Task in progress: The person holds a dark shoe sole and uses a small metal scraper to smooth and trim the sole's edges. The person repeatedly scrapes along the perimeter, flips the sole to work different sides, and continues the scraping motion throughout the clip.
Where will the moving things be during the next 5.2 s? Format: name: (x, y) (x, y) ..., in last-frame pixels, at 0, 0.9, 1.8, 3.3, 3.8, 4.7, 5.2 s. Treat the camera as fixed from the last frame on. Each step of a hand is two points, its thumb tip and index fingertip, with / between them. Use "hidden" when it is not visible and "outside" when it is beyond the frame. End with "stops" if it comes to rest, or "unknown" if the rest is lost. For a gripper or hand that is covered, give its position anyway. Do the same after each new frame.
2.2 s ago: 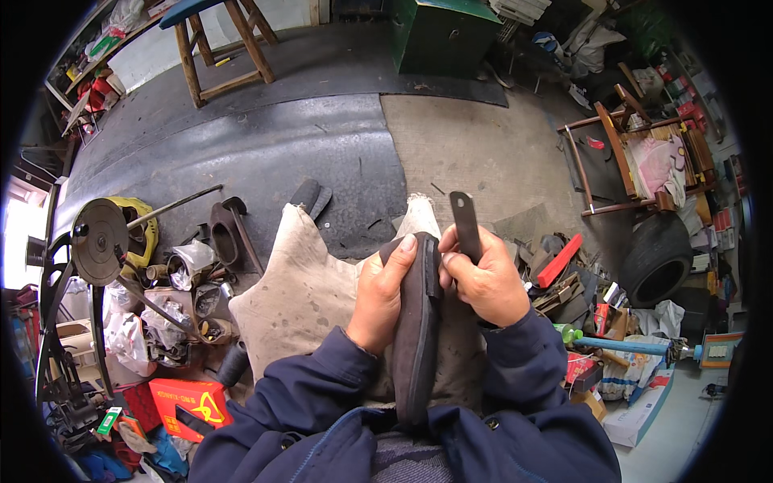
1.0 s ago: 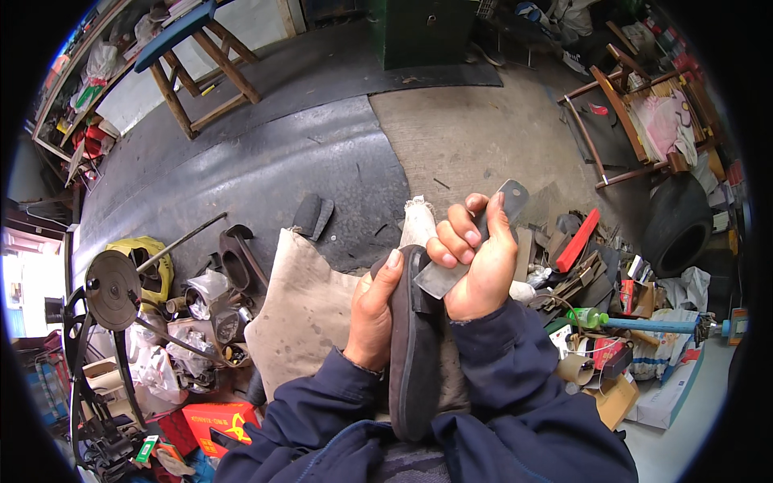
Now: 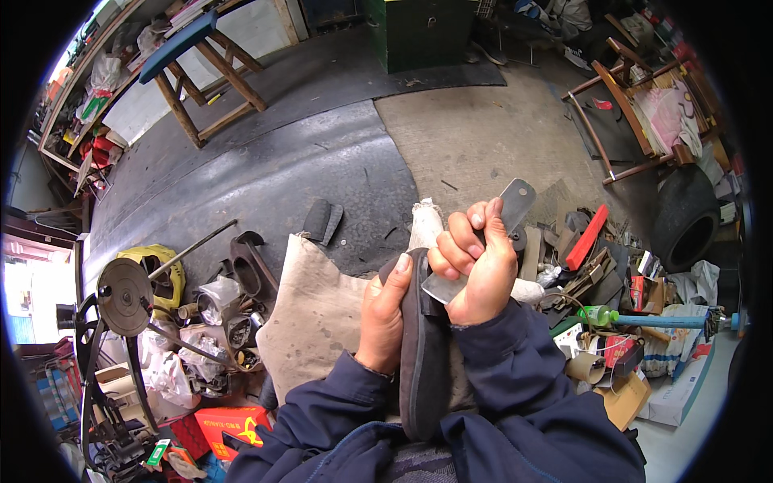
dark brown shoe with black sole: (425, 339) (426, 340) (426, 340) (425, 345) (420, 351) (366, 421) (386, 366)
flat metal scraper blade: (479, 243) (484, 246) (500, 243) (502, 271) (473, 273) (483, 336) (483, 363)
left hand: (400, 257)/(429, 258) (402, 257)/(434, 260) (402, 258)/(434, 262) (403, 271)/(433, 271) (404, 295)/(430, 274) (418, 457)/(412, 408) (412, 468)/(427, 404)
right hand: (505, 197)/(480, 221) (507, 202)/(487, 225) (502, 212)/(475, 231) (453, 295)/(455, 263) (435, 306)/(433, 267) (458, 358)/(418, 327) (435, 401)/(428, 322)

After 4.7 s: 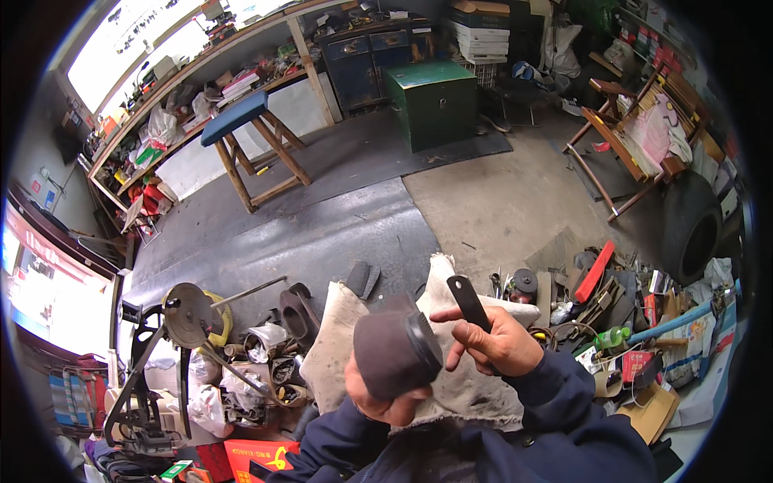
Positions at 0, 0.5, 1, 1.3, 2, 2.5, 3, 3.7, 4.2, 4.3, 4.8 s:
dark brown shoe with black sole: (396, 353) (411, 337) (416, 305) (424, 300) (419, 289) (435, 285) stops
flat metal scraper blade: (475, 314) (481, 340) (486, 330) (492, 329) (478, 267) stops
left hand: (431, 381)/(426, 346) (430, 416)/(441, 370) (433, 328)/(438, 321) (444, 310)/(450, 308) (426, 293)/(436, 292) (435, 290)/(450, 290) stops
right hand: (456, 322)/(433, 317) (447, 367)/(441, 316) (454, 349)/(453, 314) (459, 352)/(459, 315) (489, 235)/(468, 231) (493, 233)/(478, 231) (493, 230)/(477, 230) (489, 230)/(476, 230) (489, 232)/(475, 231) (489, 232)/(474, 231) (492, 232)/(478, 237)

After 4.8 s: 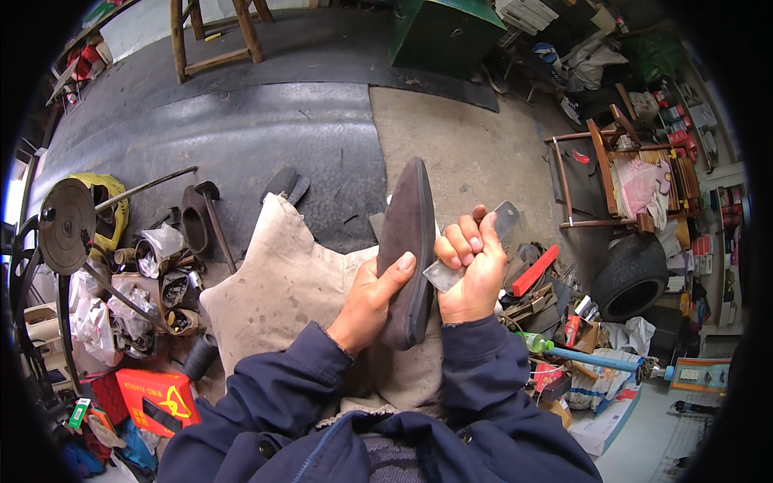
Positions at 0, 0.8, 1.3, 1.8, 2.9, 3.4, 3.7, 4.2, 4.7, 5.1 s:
flat metal scraper blade: (471, 248) (466, 253) (472, 249) (474, 253) (474, 255) (473, 258) (474, 257) (473, 257) (470, 264) (470, 265)
right hand: (498, 212)/(479, 208) (492, 217)/(472, 215) (503, 213)/(481, 210) (501, 215)/(484, 212) (506, 211)/(488, 232) (507, 216)/(482, 224) (505, 215)/(482, 202) (504, 215)/(483, 208) (497, 219)/(482, 218) (496, 221)/(480, 222)

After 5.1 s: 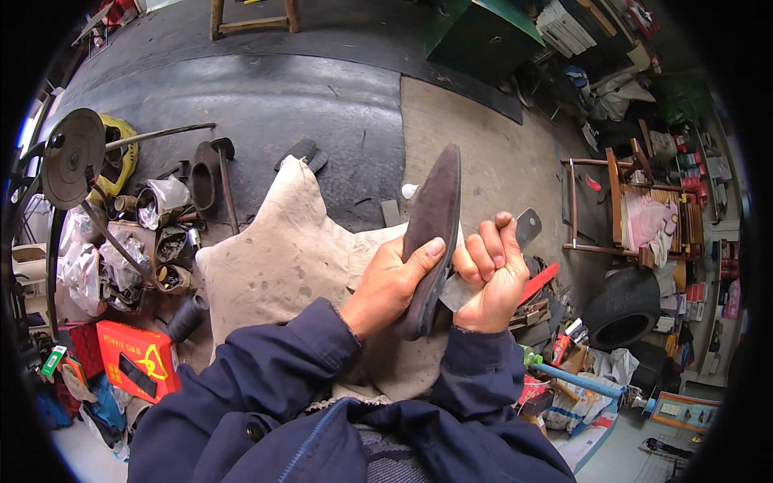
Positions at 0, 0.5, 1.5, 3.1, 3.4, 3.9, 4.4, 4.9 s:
flat metal scraper blade: (490, 260) (491, 260) (490, 262) (481, 268) (486, 268) (479, 303) (511, 291) (487, 250)
left hand: (438, 242)/(448, 250) (438, 241)/(448, 248) (440, 240)/(448, 247) (440, 241)/(447, 252) (439, 239)/(446, 248) (435, 239)/(440, 254) (428, 239)/(433, 257) (424, 238)/(434, 252)
right hand: (521, 221)/(507, 218) (525, 223)/(511, 219) (534, 222)/(513, 197) (508, 220)/(494, 211) (516, 225)/(499, 213) (434, 310)/(448, 309) (484, 274)/(481, 279) (527, 219)/(507, 196)

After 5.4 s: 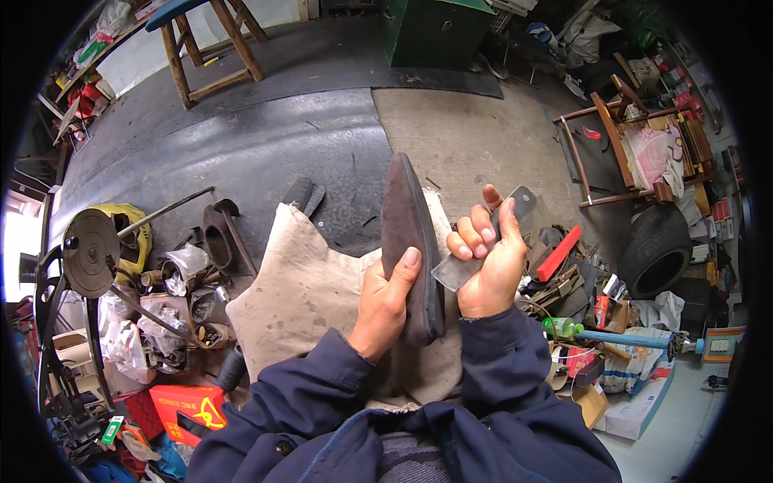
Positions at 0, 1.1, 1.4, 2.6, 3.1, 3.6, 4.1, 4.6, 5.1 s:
flat metal scraper blade: (484, 239) (483, 248) (481, 251) (487, 259) (485, 261) (479, 258) (490, 257) (461, 271) (498, 253)
right hand: (516, 198)/(490, 188) (515, 204)/(492, 216) (513, 209)/(492, 220) (523, 218)/(501, 230) (520, 218)/(497, 235) (507, 214)/(488, 231) (515, 213)/(499, 225) (432, 296)/(450, 273) (532, 212)/(497, 213)

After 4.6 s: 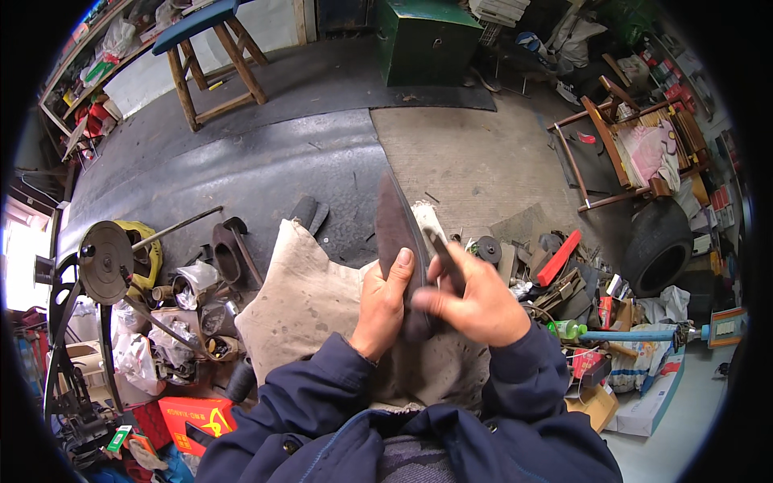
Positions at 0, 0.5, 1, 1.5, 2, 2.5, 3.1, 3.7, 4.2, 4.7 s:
flat metal scraper blade: (452, 270) (485, 252) (470, 255) (469, 259) (469, 263) (470, 264) (472, 264) (471, 264) (471, 263) (462, 268)
right hand: (425, 295)/(443, 273) (515, 212)/(482, 215) (499, 214)/(477, 220) (497, 218)/(478, 228) (494, 222)/(476, 236) unknown

